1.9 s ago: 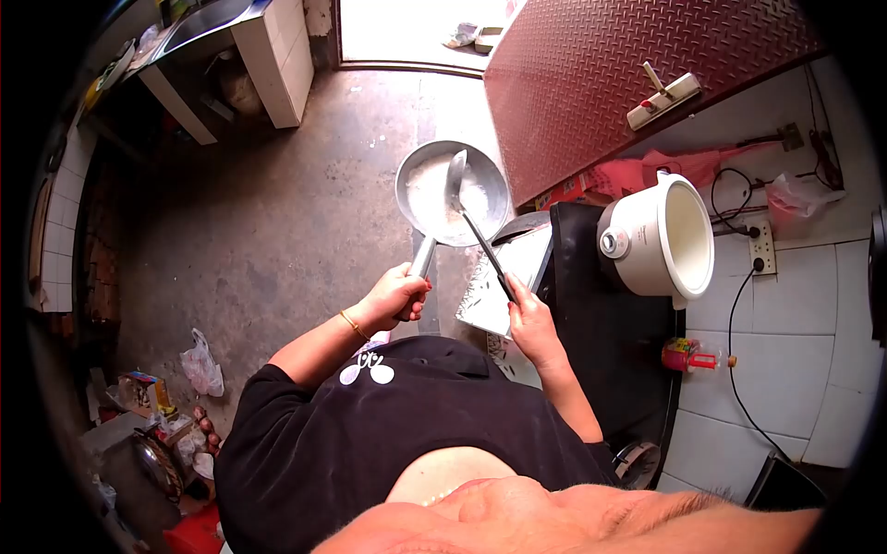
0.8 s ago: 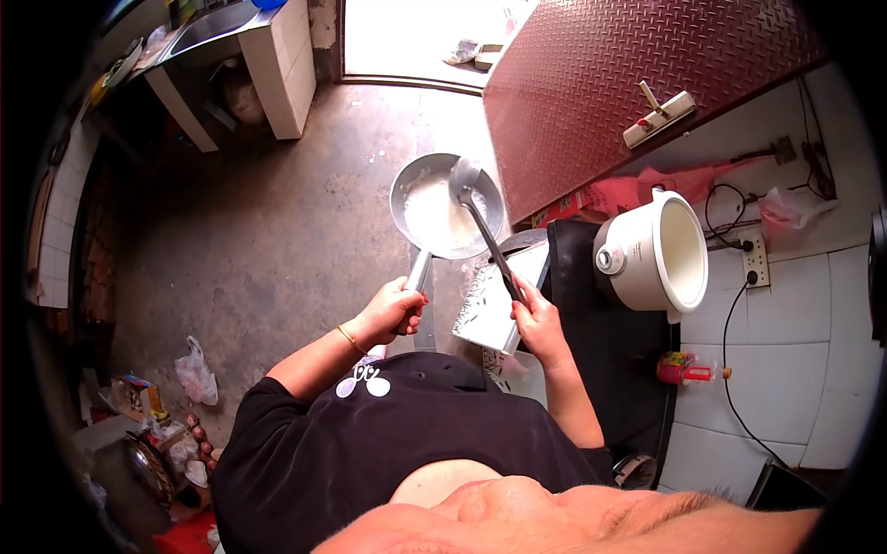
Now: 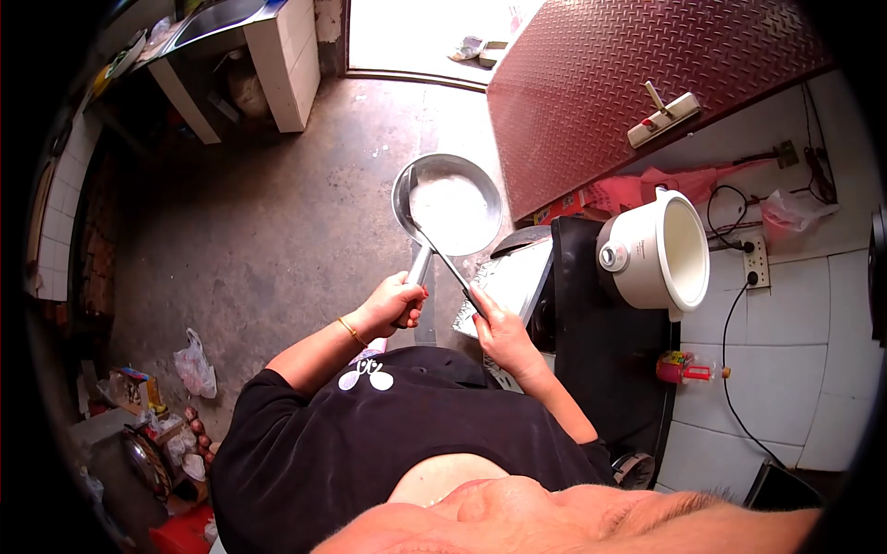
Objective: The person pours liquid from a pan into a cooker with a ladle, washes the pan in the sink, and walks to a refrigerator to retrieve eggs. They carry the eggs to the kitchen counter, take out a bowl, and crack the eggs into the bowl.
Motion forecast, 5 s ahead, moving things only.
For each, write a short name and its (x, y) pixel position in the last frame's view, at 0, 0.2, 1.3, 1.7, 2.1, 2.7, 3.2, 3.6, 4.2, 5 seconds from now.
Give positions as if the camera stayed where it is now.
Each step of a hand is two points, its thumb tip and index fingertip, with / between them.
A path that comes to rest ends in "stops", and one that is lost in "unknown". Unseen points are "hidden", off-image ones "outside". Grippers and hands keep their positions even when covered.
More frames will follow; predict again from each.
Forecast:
long metal ladle: (434, 248) (432, 249) (444, 237) (423, 248) (469, 232) (441, 248) (421, 251) (480, 230) (439, 250) (463, 227)
right hand: (479, 316)/(475, 285) (473, 315)/(469, 285) (488, 311)/(485, 283) (471, 321)/(466, 293) (498, 299)/(496, 273) (486, 321)/(483, 294) (467, 324)/(461, 297) (508, 299)/(508, 272) (484, 320)/(482, 294) (494, 295)/(491, 269)

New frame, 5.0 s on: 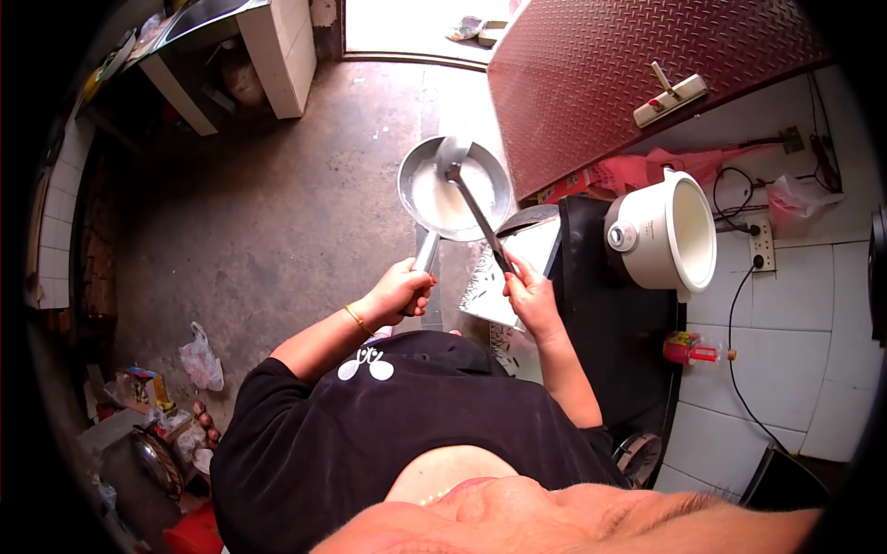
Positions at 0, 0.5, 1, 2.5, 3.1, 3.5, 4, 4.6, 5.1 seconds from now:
metal pan with handle: (453, 191) (449, 190) (449, 195) (453, 194) (444, 195) (437, 186) (443, 184) (468, 186) (506, 190)
long metal ladle: (474, 208) (461, 239) (431, 234) (502, 236) (482, 215) (455, 235) (508, 203) (481, 241) (569, 217)
left hand: (433, 280)/(430, 277) (429, 279)/(427, 275) (430, 284)/(428, 280) (422, 281)/(420, 279) (411, 284)/(408, 281) (403, 277)/(401, 273) (403, 271)/(400, 270) (422, 269)/(421, 265) (451, 268)/(449, 265)
right hand: (506, 277)/(503, 250) (508, 311)/(506, 286) (484, 304)/(478, 274) (532, 315)/(514, 287) (494, 296)/(503, 262) (495, 320)/(492, 285) (536, 289)/(539, 257) (519, 309)/(504, 289) (575, 307)/(575, 278)

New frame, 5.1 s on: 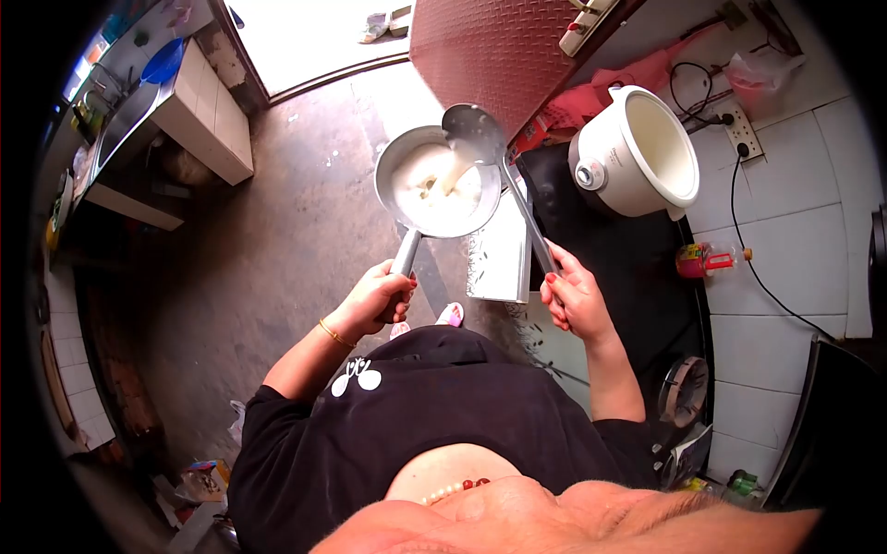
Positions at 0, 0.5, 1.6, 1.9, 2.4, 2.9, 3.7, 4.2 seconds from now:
metal pan with handle: (437, 184) (457, 176) (442, 182) (437, 187) (447, 184) (561, 118) (679, 92) (689, 83)
long metal ladle: (511, 186) (517, 201) (509, 188) (477, 216) (492, 222) (610, 136) (720, 149) (718, 162)
left hand: (412, 282)/(410, 279) (436, 266)/(435, 263) (421, 278)/(418, 277) (413, 284)/(411, 282) (412, 278)/(411, 277) (490, 199)/(492, 198) (629, 98)/(626, 99) (624, 74)/(621, 70)
right hand: (549, 277)/(542, 245) (565, 275)/(556, 240) (546, 274)/(541, 236) (515, 292)/(508, 261) (539, 301)/(522, 269) (621, 237)/(629, 196) (726, 198)/(718, 181) (718, 214)/(720, 201)

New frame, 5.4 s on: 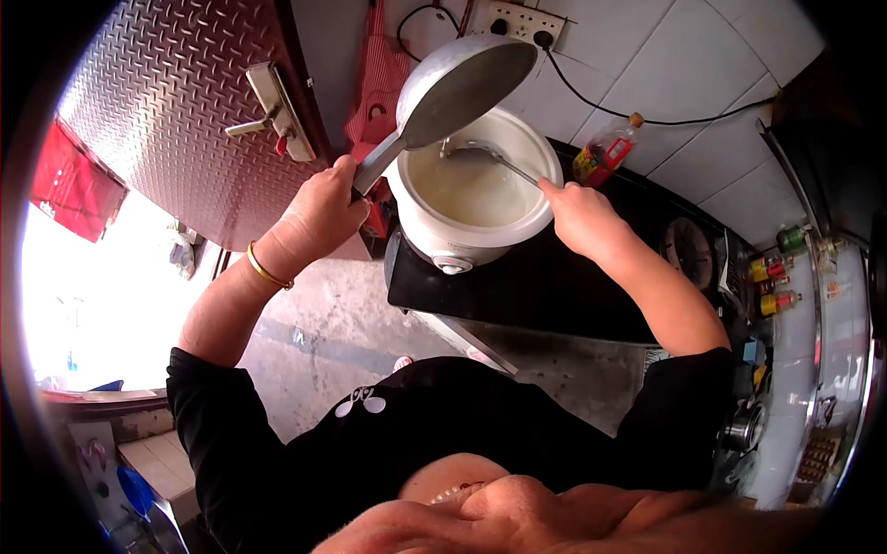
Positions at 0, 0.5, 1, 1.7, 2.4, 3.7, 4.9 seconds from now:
metal pan with handle: (462, 94) (461, 95) (456, 88) (459, 85) (455, 88) (443, 87) (446, 117)
long metal ladle: (504, 163) (510, 203) (518, 194) (511, 165) (497, 212) (521, 200) (552, 197)
left hand: (353, 198)/(350, 177) (353, 201)/(350, 180) (347, 193)/(344, 171) (346, 190)/(345, 165) (341, 194)/(339, 170) (326, 196)/(323, 171) (364, 198)/(361, 183)
right hand: (563, 207)/(549, 188) (562, 207)/(545, 206) (590, 218)/(567, 210) (561, 209)/(552, 187) (563, 228)/(541, 224) (588, 191)/(569, 189) (643, 232)/(619, 219)

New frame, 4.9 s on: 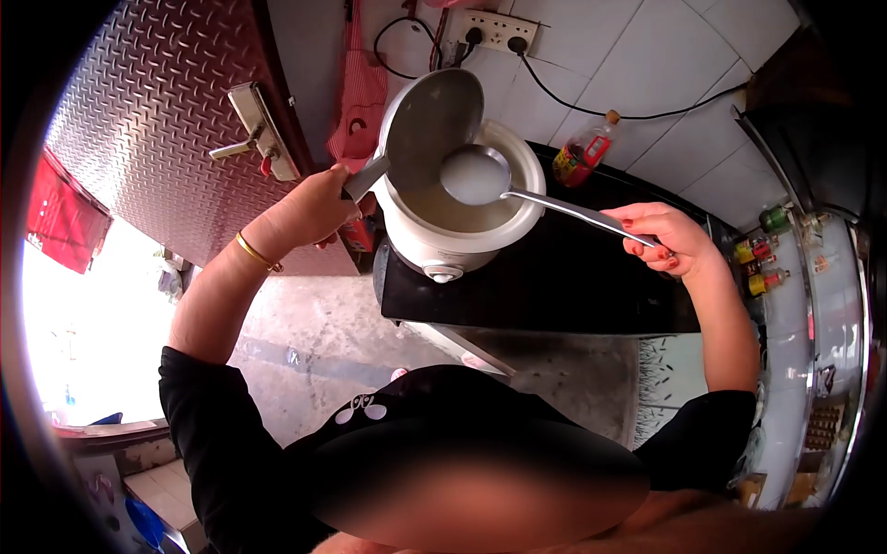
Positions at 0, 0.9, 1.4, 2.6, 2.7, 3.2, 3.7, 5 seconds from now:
metal pan with handle: (431, 129) (444, 171) (450, 166) (454, 117) (461, 115) (462, 109) (466, 108) (452, 91)
long metal ladle: (538, 199) (507, 149) (521, 140) (532, 216) (522, 219) (485, 173) (516, 202) (459, 169)
left hand: (355, 214)/(351, 199) (378, 239)/(385, 239) (381, 240)/(390, 235) (356, 209)/(363, 171) (356, 208)/(363, 171) (351, 208)/(361, 170) (347, 205)/(357, 170) (345, 199)/(346, 158)
right hand: (628, 226)/(604, 216) (582, 209)/(571, 180) (593, 211)/(580, 178) (618, 260)/(586, 236) (600, 258)/(572, 235) (539, 219)/(520, 193) (575, 209)/(556, 204) (528, 220)/(511, 193)

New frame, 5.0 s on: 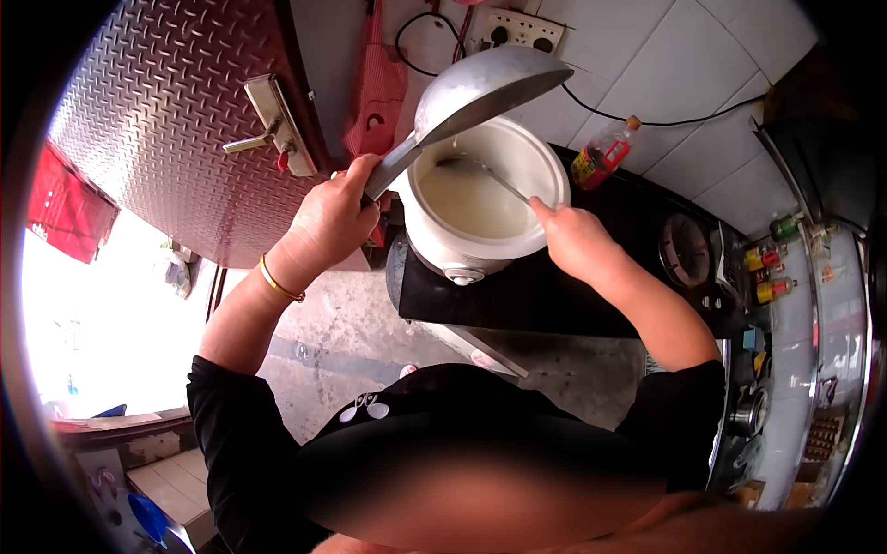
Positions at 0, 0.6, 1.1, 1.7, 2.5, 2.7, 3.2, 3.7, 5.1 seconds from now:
metal pan with handle: (488, 94) (488, 99) (513, 109) (521, 123) (248, 521) outside outside outside outside
long metal ladle: (496, 177) (520, 231) (571, 197) (631, 264) outside outside hidden hidden hidden
left hand: (373, 201)/(375, 159) (370, 214)/(377, 169) (424, 242)/(417, 198) (454, 270)/(442, 231) outside/(309, 552) outside outside outside outside
right hand: (556, 228)/(539, 200) (599, 253)/(576, 235) (574, 219)/(556, 195) (604, 252)/(592, 234) (516, 397)/(502, 370) (378, 498)/(354, 487) (247, 503)/(237, 494) (159, 519)/(156, 517) (147, 540)/(146, 540)

